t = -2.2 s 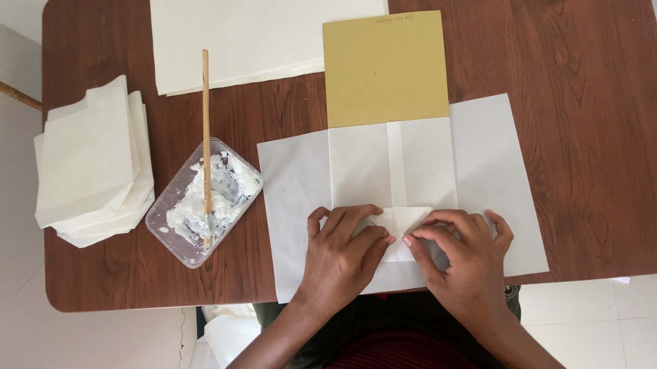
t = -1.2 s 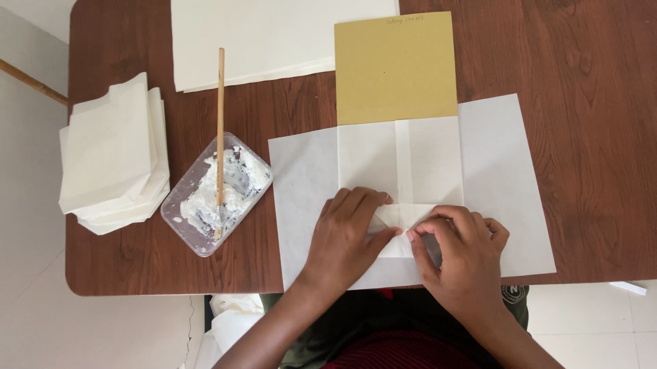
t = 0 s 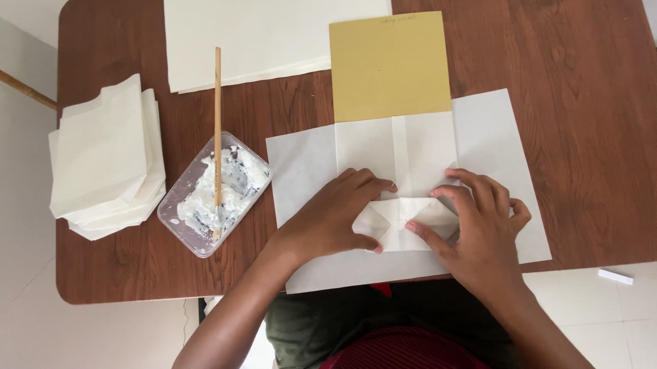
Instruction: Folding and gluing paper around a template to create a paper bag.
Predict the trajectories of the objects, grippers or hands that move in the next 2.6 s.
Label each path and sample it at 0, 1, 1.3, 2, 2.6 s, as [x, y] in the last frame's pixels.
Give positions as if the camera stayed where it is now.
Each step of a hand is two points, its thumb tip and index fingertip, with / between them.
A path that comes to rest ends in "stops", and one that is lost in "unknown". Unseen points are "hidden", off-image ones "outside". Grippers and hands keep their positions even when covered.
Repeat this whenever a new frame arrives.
yellow cardboard template: [391, 88] [388, 89] [386, 94] [389, 106] [383, 107]
folded white paper bag: [398, 172] [399, 183] [400, 187] [407, 200] [411, 227]
left hand: [381, 252]/[394, 194] [384, 261]/[388, 239] [379, 264]/[388, 246] [387, 270]/[391, 265] [311, 240]/[315, 200]
right hand: [409, 226]/[431, 202] [423, 237]/[422, 240] [426, 255]/[419, 246] [428, 288]/[395, 273] [423, 315]/[412, 337]

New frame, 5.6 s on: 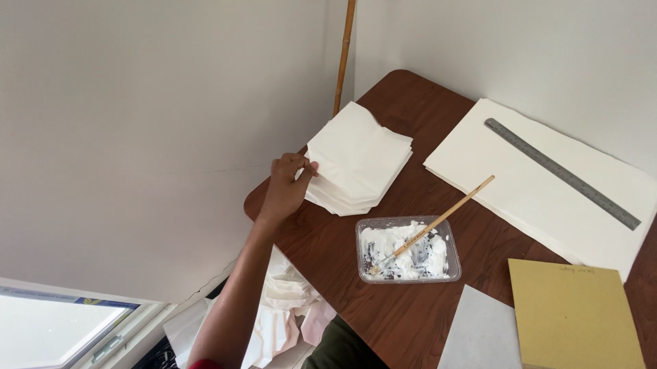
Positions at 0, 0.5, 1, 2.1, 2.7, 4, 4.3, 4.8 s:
yellow cardboard template: hidden hidden outside outside outside outside outside [634, 360]
white paper sheet: [483, 333] [483, 333] outside [525, 368] [533, 349] [483, 355] [481, 347] [481, 347]
left hand: [316, 165]/[313, 180] [392, 341]/[387, 339] outside outside [427, 363]/[433, 365] [431, 357]/[424, 331] [434, 349]/[442, 329] outside/[490, 360]

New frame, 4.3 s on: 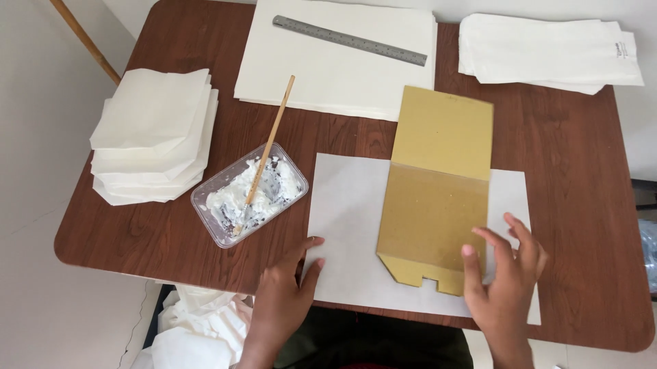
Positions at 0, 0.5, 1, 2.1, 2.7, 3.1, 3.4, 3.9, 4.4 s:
yellow cardboard template: [438, 182] [438, 175] [452, 164] stops
white paper sheet: [364, 231] [364, 231] [364, 231] [399, 232] [377, 233] [361, 231] [357, 232] [406, 238] [428, 237]
left hand: [318, 263]/[319, 241] [362, 284]/[357, 242] [360, 284]/[353, 237] [412, 304]/[414, 268] [376, 297]/[338, 226] [344, 275]/[300, 228] [373, 303]/[322, 251] [455, 331]/[427, 259] [414, 271]/[426, 223]
right hand: [465, 253]/[471, 234] [440, 292]/[441, 255] [445, 285]/[444, 248] [443, 283]/[441, 247] [448, 284]/[443, 249] [450, 285]/[447, 248] [448, 284]/[447, 247] [453, 286]/[450, 246] [456, 292]/[479, 239]

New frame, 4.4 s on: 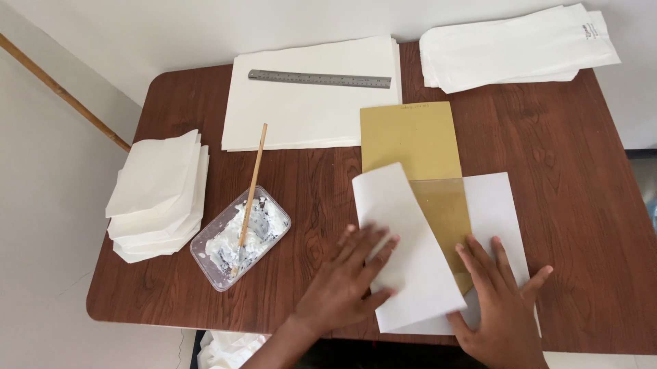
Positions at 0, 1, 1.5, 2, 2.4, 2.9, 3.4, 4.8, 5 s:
white paper sheet: [416, 251] [428, 256] [429, 258] [429, 254] [427, 253] [428, 252] [416, 244] [415, 262] [418, 264]
left hand: [394, 289]/[396, 241] [410, 323]/[412, 246] [414, 288]/[413, 238] [419, 277]/[424, 213] [422, 274]/[423, 209] [426, 271]/[426, 206] [416, 258]/[424, 201] [407, 231]/[420, 203] [407, 234]/[411, 191]
right hand: [448, 305]/[460, 248] [463, 312]/[477, 254] [483, 307]/[476, 252] [480, 299]/[477, 251] [479, 299]/[477, 252] [476, 300]/[474, 253] [464, 297]/[457, 257] [465, 290]/[459, 261] [459, 299]/[453, 266]

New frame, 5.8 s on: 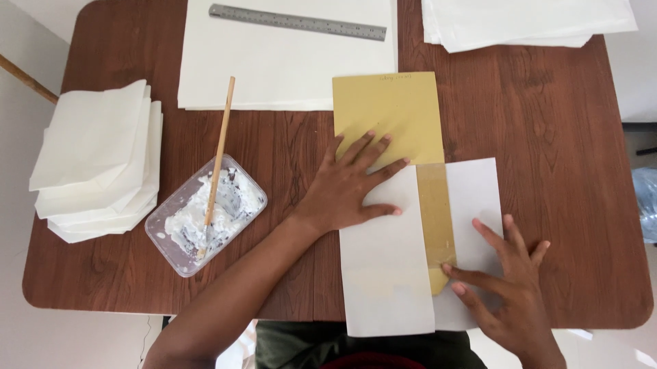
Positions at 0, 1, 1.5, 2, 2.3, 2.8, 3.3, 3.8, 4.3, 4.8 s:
white paper sheet: [406, 248] [401, 255] [404, 253] [409, 252] [401, 258] [396, 256] [393, 249] [387, 245] stops
left hand: [399, 214]/[405, 162] [398, 216]/[408, 165] [398, 215]/[399, 175] [402, 224]/[401, 175] [402, 230]/[402, 175] [400, 219]/[415, 176] [398, 211]/[410, 169] [415, 214]/[402, 156] [413, 214]/[411, 164] [412, 212]/[410, 162]
right hand: [457, 287]/[445, 276] outside/[327, 318] [437, 320]/[458, 272] [459, 308]/[485, 263] [449, 320]/[489, 284] [448, 327]/[422, 303] [430, 329]/[413, 299] outside/[401, 311] [439, 243]/[425, 208] [386, 295]/[413, 217]

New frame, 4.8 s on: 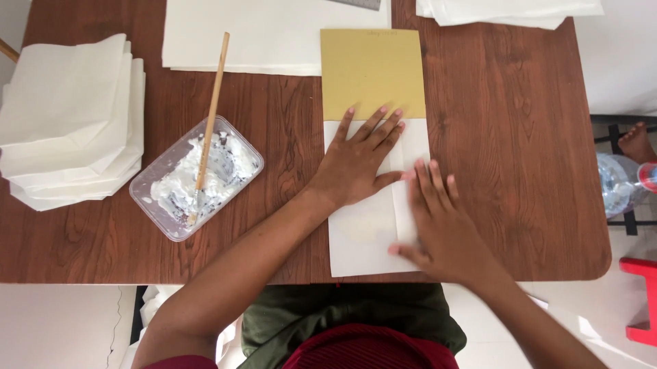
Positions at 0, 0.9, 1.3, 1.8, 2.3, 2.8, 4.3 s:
left hand: [406, 174]/[403, 126] [404, 168]/[402, 122] [400, 162]/[401, 124] [399, 164]/[400, 122] [400, 165]/[397, 118] [400, 163]/[400, 122] [395, 160]/[404, 125]
right hand: [382, 253]/[407, 178] [416, 248]/[410, 216] [382, 189]/[404, 137] [365, 328]/[376, 246] [416, 256]/[409, 225] [378, 237]/[398, 166] [387, 267]/[394, 209]

